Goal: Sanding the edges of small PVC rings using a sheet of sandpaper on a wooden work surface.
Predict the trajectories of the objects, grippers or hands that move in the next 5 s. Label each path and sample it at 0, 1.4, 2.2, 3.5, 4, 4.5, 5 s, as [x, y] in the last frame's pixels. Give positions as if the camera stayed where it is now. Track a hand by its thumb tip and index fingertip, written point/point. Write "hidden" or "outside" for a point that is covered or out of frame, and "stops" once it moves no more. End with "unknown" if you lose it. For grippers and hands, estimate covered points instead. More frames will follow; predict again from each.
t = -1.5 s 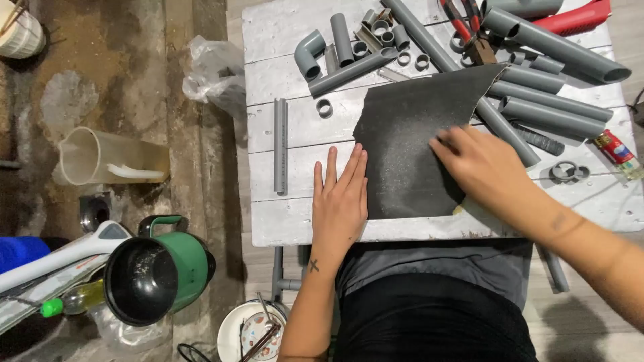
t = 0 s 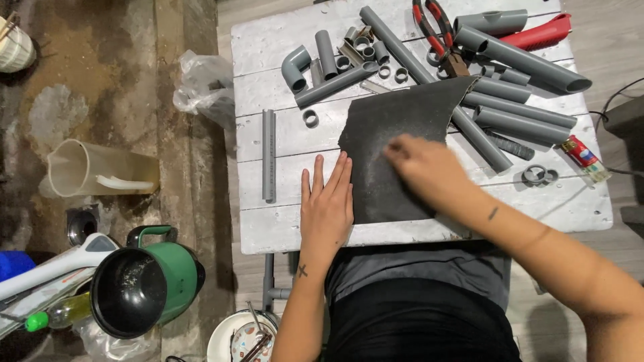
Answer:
small gray PVC ring: hidden [410, 143] [420, 205] [412, 170] [419, 163] [417, 165] hidden
left hand: [350, 186]/[350, 159] [349, 185]/[349, 159] [347, 189]/[346, 165] [351, 181]/[350, 161] [358, 188]/[358, 164] [387, 196]/[358, 155] [393, 201]/[358, 154]
right hand: [396, 159]/[393, 155] [410, 157]/[400, 148] [430, 226]/[448, 215] [415, 173]/[410, 163] [444, 206]/[444, 179] [411, 215]/[416, 164] [391, 221]/[387, 168]

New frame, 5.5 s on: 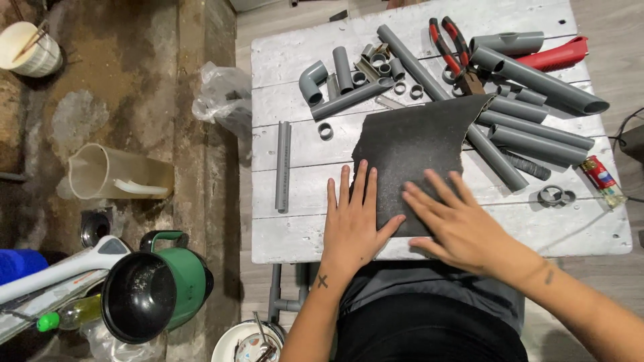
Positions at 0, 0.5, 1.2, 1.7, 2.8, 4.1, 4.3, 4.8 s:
black sandpaper sheet: [413, 168] [412, 168] [413, 169] [413, 169] [412, 168] [399, 175] stops
left hand: [406, 218]/[374, 171] [405, 215]/[373, 170] [400, 216]/[369, 170] [402, 216]/[369, 170] [403, 216]/[373, 171] [396, 217]/[364, 177] stops
right hand: [407, 243]/[404, 194] [417, 255]/[414, 206] [399, 210]/[394, 165] [425, 236]/[420, 188] [402, 214]/[393, 172] [411, 225]/[417, 190] [393, 211]/[387, 176] [403, 213]/[414, 178]

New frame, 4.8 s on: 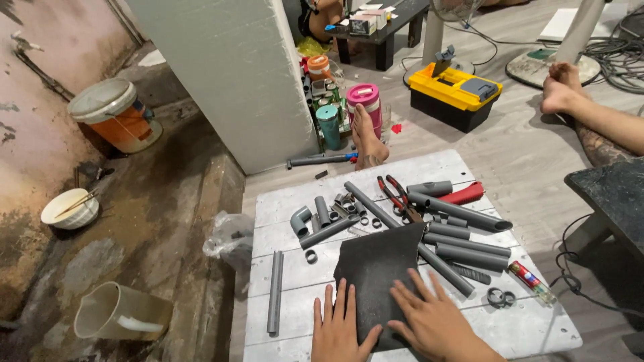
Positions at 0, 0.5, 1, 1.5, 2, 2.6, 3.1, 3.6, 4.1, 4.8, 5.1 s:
small gray PVC ring: hidden hidden hidden hidden hidden hidden [399, 289] [413, 298] [412, 312] hidden hidden
left hand: [380, 329]/[350, 290] [383, 329]/[351, 291] [377, 327]/[347, 291] [377, 324]/[344, 288] [382, 327]/[349, 289] [384, 330]/[348, 288] [350, 310]/[343, 288] [300, 324]/[312, 284] [347, 331]/[341, 305] [357, 326]/[347, 297] [357, 325]/[345, 297]
right hand: [389, 324]/[395, 289] [385, 334]/[395, 299] [386, 346]/[392, 308] [375, 348]/[382, 306] [379, 349]/[376, 303] [390, 342]/[395, 297] [406, 310]/[397, 290] [420, 311]/[411, 296] [421, 328]/[410, 310] [366, 321]/[358, 316] [392, 291]/[382, 286]

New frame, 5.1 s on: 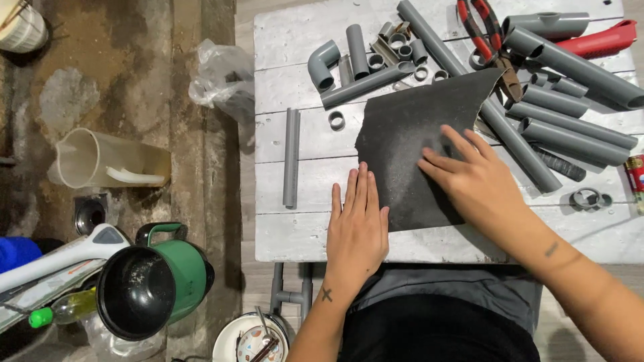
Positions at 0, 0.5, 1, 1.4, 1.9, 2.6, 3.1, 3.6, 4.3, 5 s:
left hand: [385, 206]/[371, 173] [386, 210]/[371, 175] [387, 208]/[369, 172] [399, 207]/[374, 171] stops
right hand: [435, 168]/[421, 161] [432, 180]/[421, 158] [414, 199]/[410, 153] [404, 241]/[399, 194] [413, 248]/[414, 194] [390, 231]/[389, 179] [415, 246]/[417, 193] [429, 237]/[438, 185] [406, 244]/[406, 195] [395, 196]/[397, 151]

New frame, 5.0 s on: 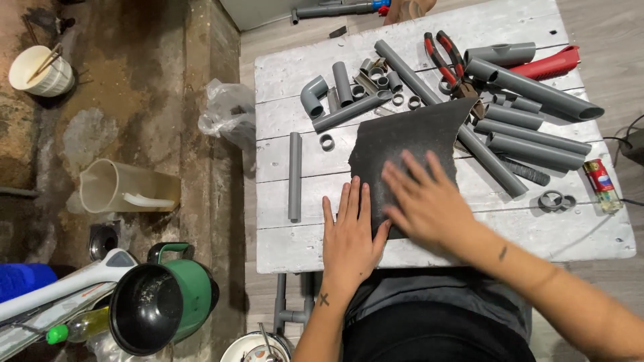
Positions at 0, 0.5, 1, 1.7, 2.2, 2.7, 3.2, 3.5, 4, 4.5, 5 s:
small gray PVC ring: hidden hidden hidden [403, 199] [407, 199] [413, 201] [399, 186] [435, 185] [412, 168] [437, 202] [435, 204]
left hand: [388, 223]/[363, 186] [390, 228]/[364, 192] [386, 229]/[360, 195] [385, 228]/[358, 194] [388, 227]/[362, 192] [389, 226]/[362, 190] [389, 227]/[364, 191] [388, 226]/[362, 190] [389, 225]/[363, 191] [389, 226]/[364, 191] [406, 223]/[368, 181]
right hand: [385, 211]/[385, 171] [396, 245]/[391, 201] [409, 256]/[407, 217] [415, 240]/[405, 204] [421, 237]/[410, 205] [427, 235]/[413, 203] [413, 225]/[398, 188] [445, 229]/[433, 189] [419, 207]/[411, 170] [450, 245]/[445, 203] [434, 255]/[433, 204]

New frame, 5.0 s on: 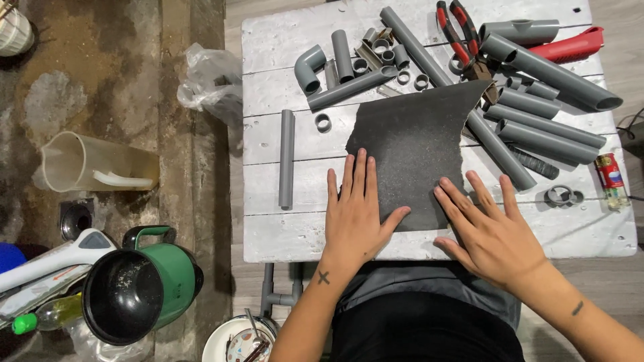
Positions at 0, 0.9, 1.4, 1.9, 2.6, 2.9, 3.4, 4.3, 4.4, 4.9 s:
black sandpaper sheet: [409, 159] [410, 159] [410, 158] [410, 158] [411, 157] [411, 157] [410, 157] [401, 155] [400, 158] [386, 158]
small gray PVC ring: [441, 188] hidden hidden hidden hidden hidden hidden hidden hidden [425, 191]
left hand: [407, 207]/[368, 160] [406, 207]/[369, 159] [407, 205]/[369, 158] [408, 205]/[370, 159] [407, 204]/[370, 158] [396, 199]/[372, 159] [395, 198]/[373, 158] [388, 201]/[367, 167] [391, 202]/[366, 175] [389, 204]/[360, 167]
right hand: [435, 242]/[439, 188] [423, 253]/[427, 182] [425, 225]/[437, 159] [415, 217]/[424, 155] [409, 242]/[414, 180] [427, 220]/[433, 163] [433, 241]/[445, 189] [414, 248]/[424, 195] [410, 253]/[414, 201] [431, 240]/[428, 189]

